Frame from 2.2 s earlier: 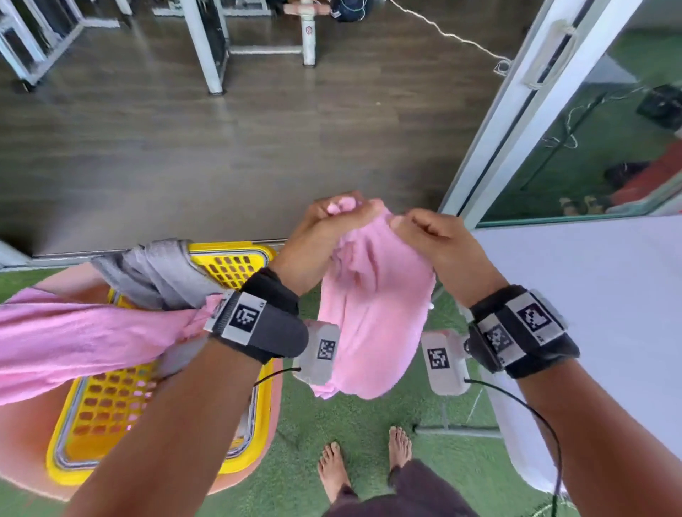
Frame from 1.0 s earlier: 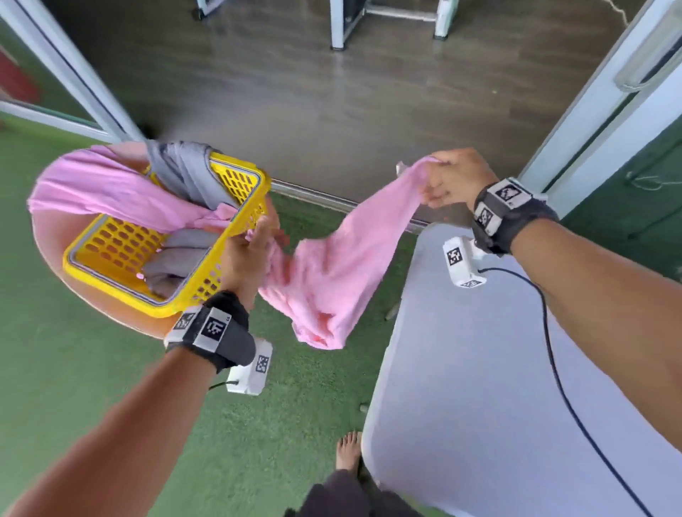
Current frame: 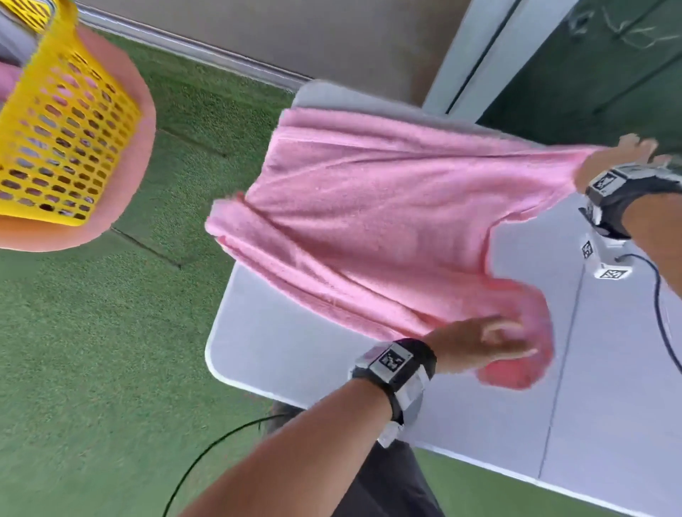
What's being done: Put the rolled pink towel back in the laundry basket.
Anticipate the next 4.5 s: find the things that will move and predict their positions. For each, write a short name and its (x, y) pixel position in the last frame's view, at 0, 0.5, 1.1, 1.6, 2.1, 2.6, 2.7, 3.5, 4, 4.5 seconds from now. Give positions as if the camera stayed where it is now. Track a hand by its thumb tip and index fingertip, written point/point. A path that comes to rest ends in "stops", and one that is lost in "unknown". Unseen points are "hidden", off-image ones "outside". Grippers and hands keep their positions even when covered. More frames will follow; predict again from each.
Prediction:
pink towel: (378, 224) (377, 217) (441, 257) (619, 320) outside (678, 356) (673, 356) outside (672, 401) (567, 338)
left hand: (527, 343)/(524, 337) (379, 341)/(396, 269) (504, 411)/(508, 333) outside outside (644, 436)/(654, 436) (648, 439)/(657, 442) outside (462, 454)/(468, 446) (379, 355)/(399, 347)
right hand: (574, 165)/(593, 156) (407, 235)/(430, 191) (522, 304)/(542, 261) outside outside outside outside outside (566, 493)/(550, 484) (514, 431)/(511, 419)

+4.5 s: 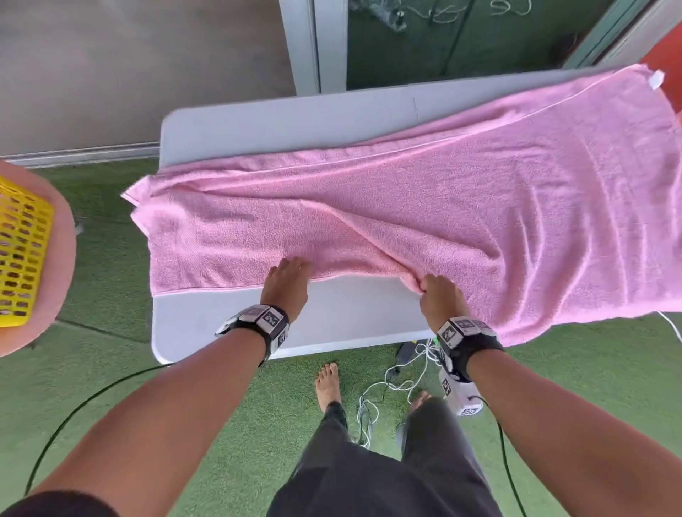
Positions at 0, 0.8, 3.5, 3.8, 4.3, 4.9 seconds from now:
pink towel: (437, 208) (443, 245) (356, 237) stops
left hand: (295, 282)/(310, 270) (252, 361)/(265, 359) unknown
right hand: (428, 292)/(425, 287) (406, 382)/(399, 375) unknown

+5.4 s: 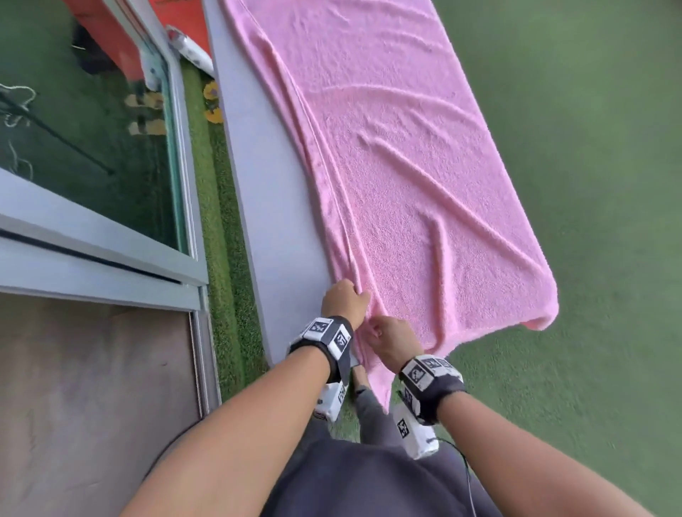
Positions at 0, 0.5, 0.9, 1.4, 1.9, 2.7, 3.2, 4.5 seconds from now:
pink towel: (405, 160) (387, 157) (362, 137) (366, 146) (368, 166) stops
left hand: (363, 293)/(359, 304) (307, 316)/(296, 327) (264, 349)/(260, 349) (242, 373)/(241, 382) (267, 416)/(270, 417) unknown
right hand: (365, 326)/(367, 334) (313, 243)/(272, 241) (254, 239)/(251, 245) (224, 260)/(226, 269) (322, 311)/(312, 306) unknown

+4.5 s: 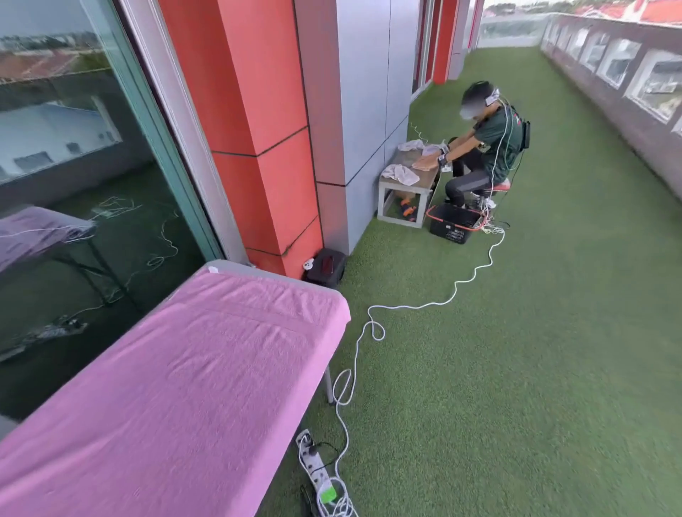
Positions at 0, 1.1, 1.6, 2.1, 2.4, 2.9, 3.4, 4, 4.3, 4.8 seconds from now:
pink towel: (160, 405) (160, 405) (160, 405) (160, 405) (160, 405) (168, 483) (154, 481) stops

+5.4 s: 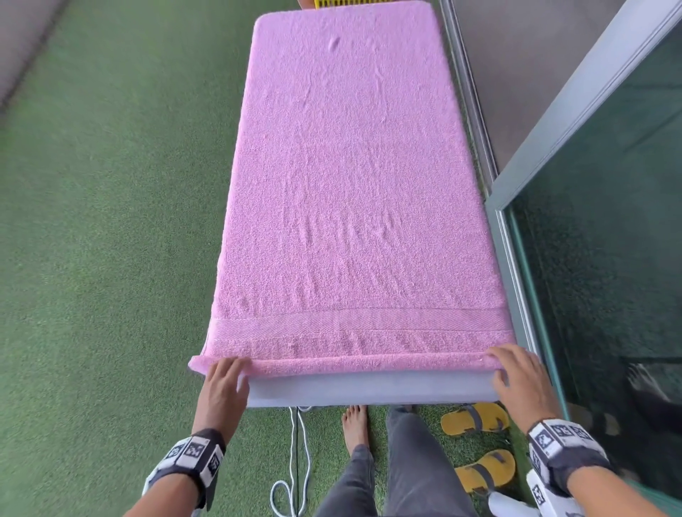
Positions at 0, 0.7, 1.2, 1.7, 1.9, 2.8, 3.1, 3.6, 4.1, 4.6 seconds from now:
pink towel: (357, 192) (354, 200) (355, 195) (354, 195) (356, 196) (355, 223) stops
left hand: (242, 385)/(247, 366) (240, 382)/(246, 363) (234, 364)/(240, 350) (244, 355)/(246, 365) (238, 357)/(244, 349) (242, 395)/(245, 407) (236, 403)/(246, 387) (241, 383)/(245, 394) (233, 395)/(246, 382) (237, 382)/(247, 367)
right hand: (501, 381)/(489, 359) (483, 384)/(475, 367) (489, 362)/(482, 356) (485, 355)/(480, 362) (488, 359)/(482, 352) (492, 396)/(488, 407) (497, 398)/(489, 393) (486, 381)/(476, 381) (483, 392)/(472, 376) (487, 380)/(483, 373)

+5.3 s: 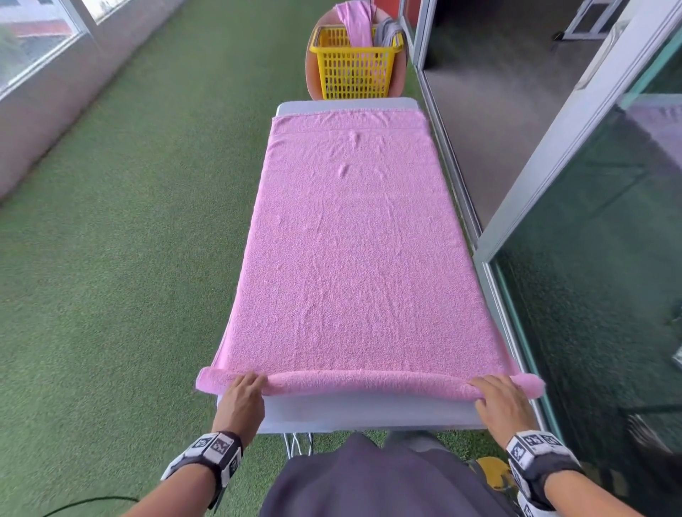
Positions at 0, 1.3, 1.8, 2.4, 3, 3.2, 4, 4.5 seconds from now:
pink towel: (360, 261) (361, 269) (360, 265) (361, 278) (363, 280) (363, 277) (362, 286) (361, 278)
left hand: (250, 403)/(264, 395) (263, 385)/(264, 396) (267, 417)/(269, 385) (259, 425)/(271, 400) (264, 417)/(271, 398) (267, 392)/(270, 374) (274, 421)/(277, 397) (265, 398)/(273, 393)
right hand: (481, 412)/(470, 392) (474, 387)/(465, 385) (471, 414)/(465, 381) (474, 441)/(466, 406) (475, 432)/(466, 403) (474, 396)/(466, 373) (467, 415)/(457, 386) (470, 388)/(459, 378)

